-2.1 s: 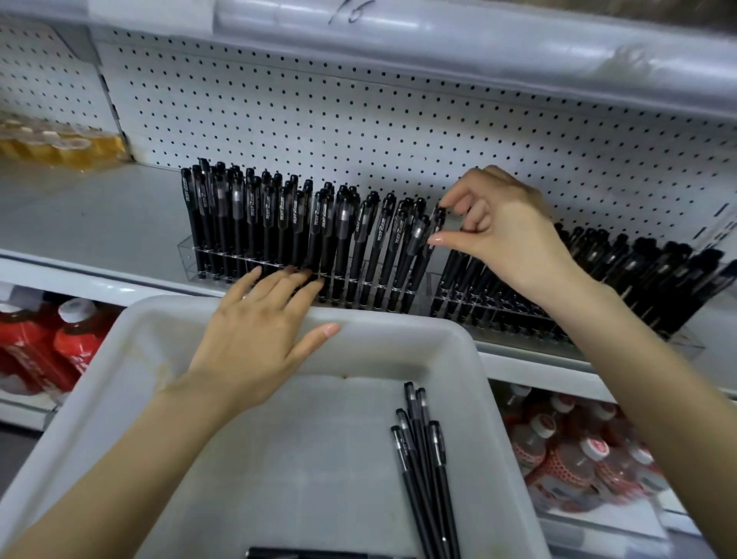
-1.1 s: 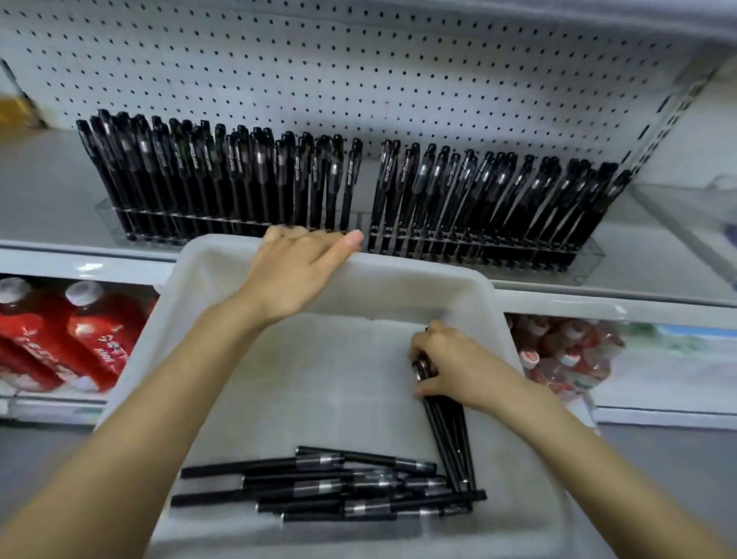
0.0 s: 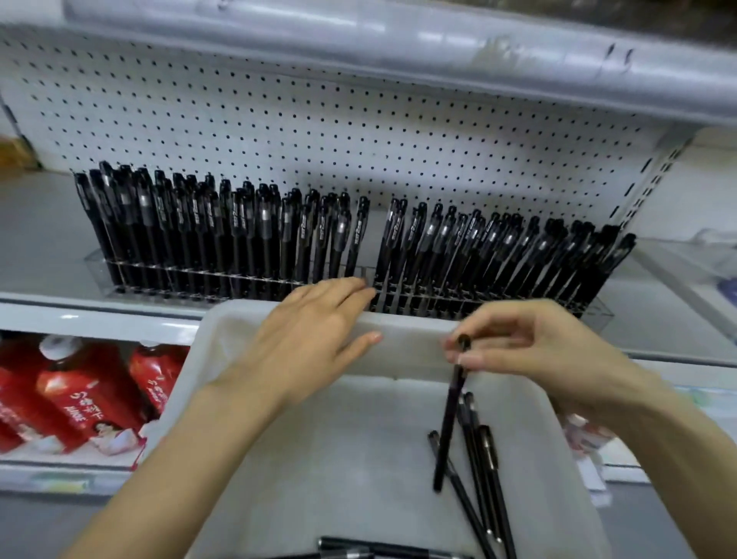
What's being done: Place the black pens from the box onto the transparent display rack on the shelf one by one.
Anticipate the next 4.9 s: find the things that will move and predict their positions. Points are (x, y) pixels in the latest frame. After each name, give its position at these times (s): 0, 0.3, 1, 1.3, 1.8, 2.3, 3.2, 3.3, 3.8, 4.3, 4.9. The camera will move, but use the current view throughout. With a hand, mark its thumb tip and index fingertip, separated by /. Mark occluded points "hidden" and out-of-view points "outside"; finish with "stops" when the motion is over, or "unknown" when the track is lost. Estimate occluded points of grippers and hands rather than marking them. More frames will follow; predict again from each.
black pen: (450, 413) (439, 252) (392, 255) (388, 260) (389, 263) (389, 263) (389, 263) (389, 263) (389, 263) (389, 263) hidden
black pen: (461, 493) (461, 493) (461, 493) (461, 493) (461, 493) (475, 518) (434, 442) (432, 388) (431, 229) (407, 257) (402, 261)
left hand: (390, 323)/(379, 278) (358, 343)/(348, 313) (367, 342)/(356, 301) (363, 344)/(352, 306) (371, 344)/(360, 297) (376, 347)/(367, 297) (385, 344)/(370, 300) (386, 345)/(371, 301) (386, 342)/(371, 300) (385, 343)/(370, 299) (386, 343)/(375, 304)
right hand: (461, 370)/(453, 353) (461, 204)/(471, 178) (393, 218)/(397, 206) (391, 223)/(388, 205) (401, 371)/(400, 343) (432, 470)/(445, 440) (419, 386)/(414, 373) (424, 346)/(421, 322) (447, 188)/(482, 168) (418, 217)/(433, 207) (406, 222)/(411, 212)

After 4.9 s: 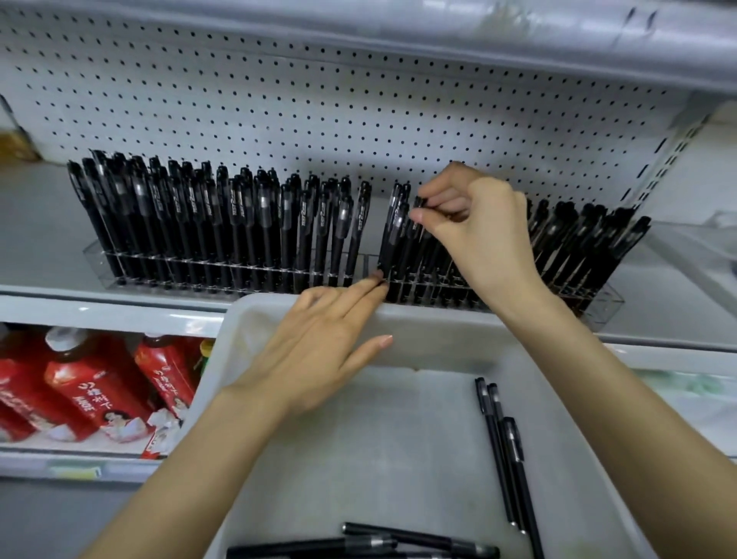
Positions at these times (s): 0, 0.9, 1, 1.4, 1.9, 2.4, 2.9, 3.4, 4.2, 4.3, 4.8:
black pen: hidden outside outside outside outside (336, 513) (472, 271) (465, 214) (425, 248) (423, 251) hidden
left hand: (390, 333)/(378, 293) (306, 531)/(268, 439) (302, 521)/(266, 428) (308, 513)/(275, 432) (307, 518)/(271, 440) (300, 520)/(286, 422) (382, 341)/(360, 267) (397, 329)/(372, 294) (400, 330)/(371, 294) (397, 332)/(368, 287) outside/(336, 501)
right hand: (409, 208)/(414, 197) outside/(354, 536) (339, 546)/(350, 530) (340, 552)/(354, 543) outside/(357, 543) (379, 475)/(375, 479) (494, 229)/(499, 229) (473, 169)/(509, 151) (421, 223)/(433, 195) (428, 218)/(443, 188) outside

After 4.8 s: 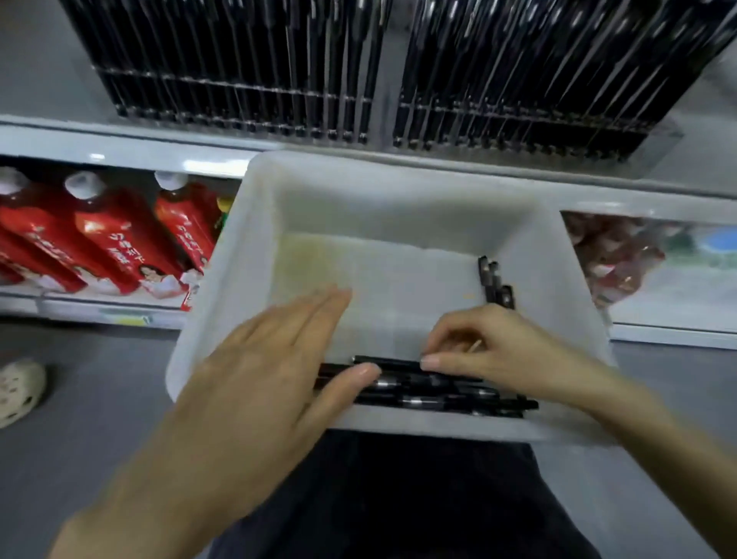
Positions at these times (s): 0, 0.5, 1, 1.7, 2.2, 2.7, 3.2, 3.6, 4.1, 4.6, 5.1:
black pen: (363, 371) (363, 371) (375, 392) (453, 271) outside outside (473, 49) (473, 60) hidden hidden hidden
black pen: hidden hidden hidden hidden hidden hidden hidden hidden (444, 402) (450, 414) (458, 374)
left hand: (378, 357)/(356, 299) (353, 376)/(329, 342) (355, 374)/(330, 344) (389, 362)/(372, 294) (419, 160)/(384, 132) (426, 172)/(387, 127) (430, 172)/(387, 126) (440, 179)/(405, 93) (381, 367)/(343, 319) (374, 375)/(344, 341) (382, 361)/(356, 337)
right hand: (415, 364)/(423, 360) (404, 387)/(412, 372) (408, 396)/(414, 379) (471, 276)/(465, 263) outside outside (486, 6)/outside (512, 21)/outside (423, 396)/(425, 389) (410, 413)/(416, 409) (425, 347)/(420, 349)

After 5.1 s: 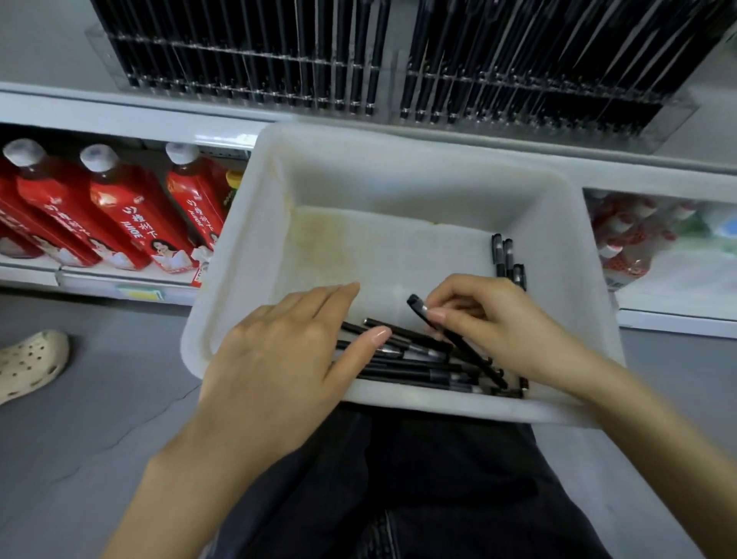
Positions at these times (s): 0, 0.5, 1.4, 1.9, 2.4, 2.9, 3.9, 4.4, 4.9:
black pen: (457, 341) (495, 203) outside outside (521, 13) (514, 22) hidden hidden hidden
black pen: (424, 340) (424, 340) (424, 340) (424, 340) (424, 340) (424, 340) (424, 340) (424, 342) (417, 291)
left hand: (382, 322)/(359, 303) (441, 202)/(425, 138) (432, 98)/(405, 60) (414, 132)/(386, 81) (410, 140)/(386, 89) (413, 139)/(387, 89) unknown
right hand: (426, 315)/(421, 316) (491, 171)/(512, 138) outside outside outside (519, 7)/outside (432, 340)/(436, 322) (422, 351)/(435, 345) (427, 293)/(425, 293)

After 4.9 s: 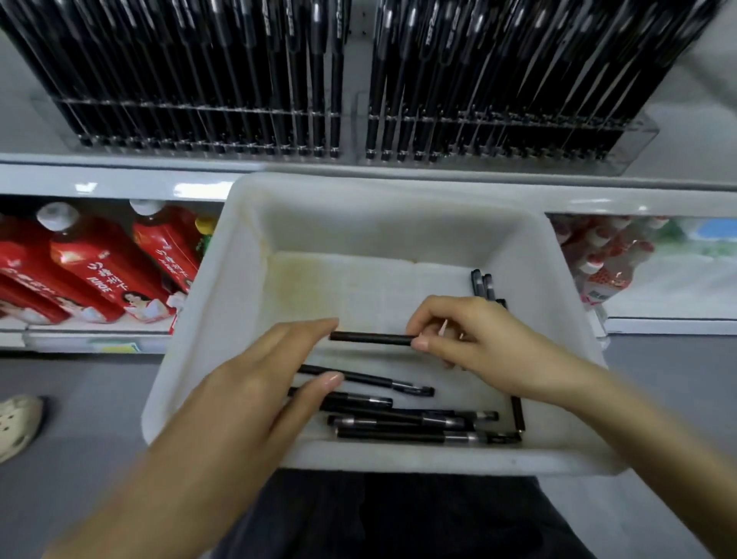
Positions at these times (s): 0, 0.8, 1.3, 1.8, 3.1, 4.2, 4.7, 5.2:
black pen: (397, 340) (511, 92) outside (498, 47) hidden hidden hidden hidden
black pen: (366, 379) (366, 379) hidden hidden (379, 396) (393, 336) (491, 109) outside
left hand: (347, 390)/(358, 324) (437, 189)/(425, 196) (385, 175)/(344, 138) (386, 176)/(345, 142) (328, 415)/(311, 386) (353, 446)/(347, 326) (423, 130)/(401, 70) (394, 166)/(345, 144)
right hand: (408, 342)/(406, 343) (545, 32)/outside outside (495, 10)/outside (393, 412)/(398, 396) (430, 329)/(427, 327) (567, 65)/(547, 56) outside

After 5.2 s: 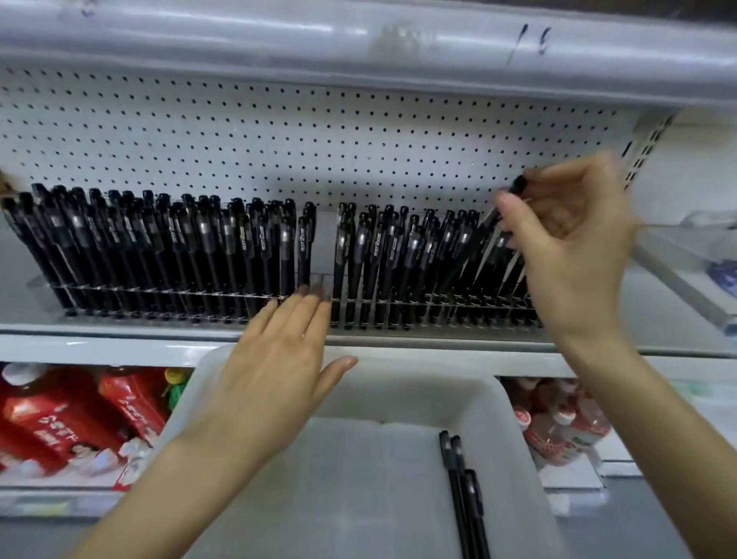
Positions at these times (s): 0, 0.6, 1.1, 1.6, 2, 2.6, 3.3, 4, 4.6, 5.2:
black pen: (480, 235) (438, 271) (425, 283) hidden hidden hidden hidden hidden hidden hidden
black pen: outside outside outside outside outside (300, 538) (326, 508) (525, 241) (469, 260) (455, 273)
left hand: (346, 353)/(307, 323) (355, 364)/(306, 335) (362, 368)/(322, 294) outside/(183, 481) outside/(149, 475) outside/(141, 482) (197, 540)/(172, 450) (359, 344)/(320, 311) (359, 350)/(316, 312) (360, 354)/(322, 317)
right hand: (497, 185)/(540, 173) (442, 238)/(453, 231) (452, 243)/(463, 237) outside outside (311, 533)/(326, 504) (344, 507)/(351, 499) (529, 210)/(558, 196) (468, 238)/(491, 208) (451, 267)/(469, 224)

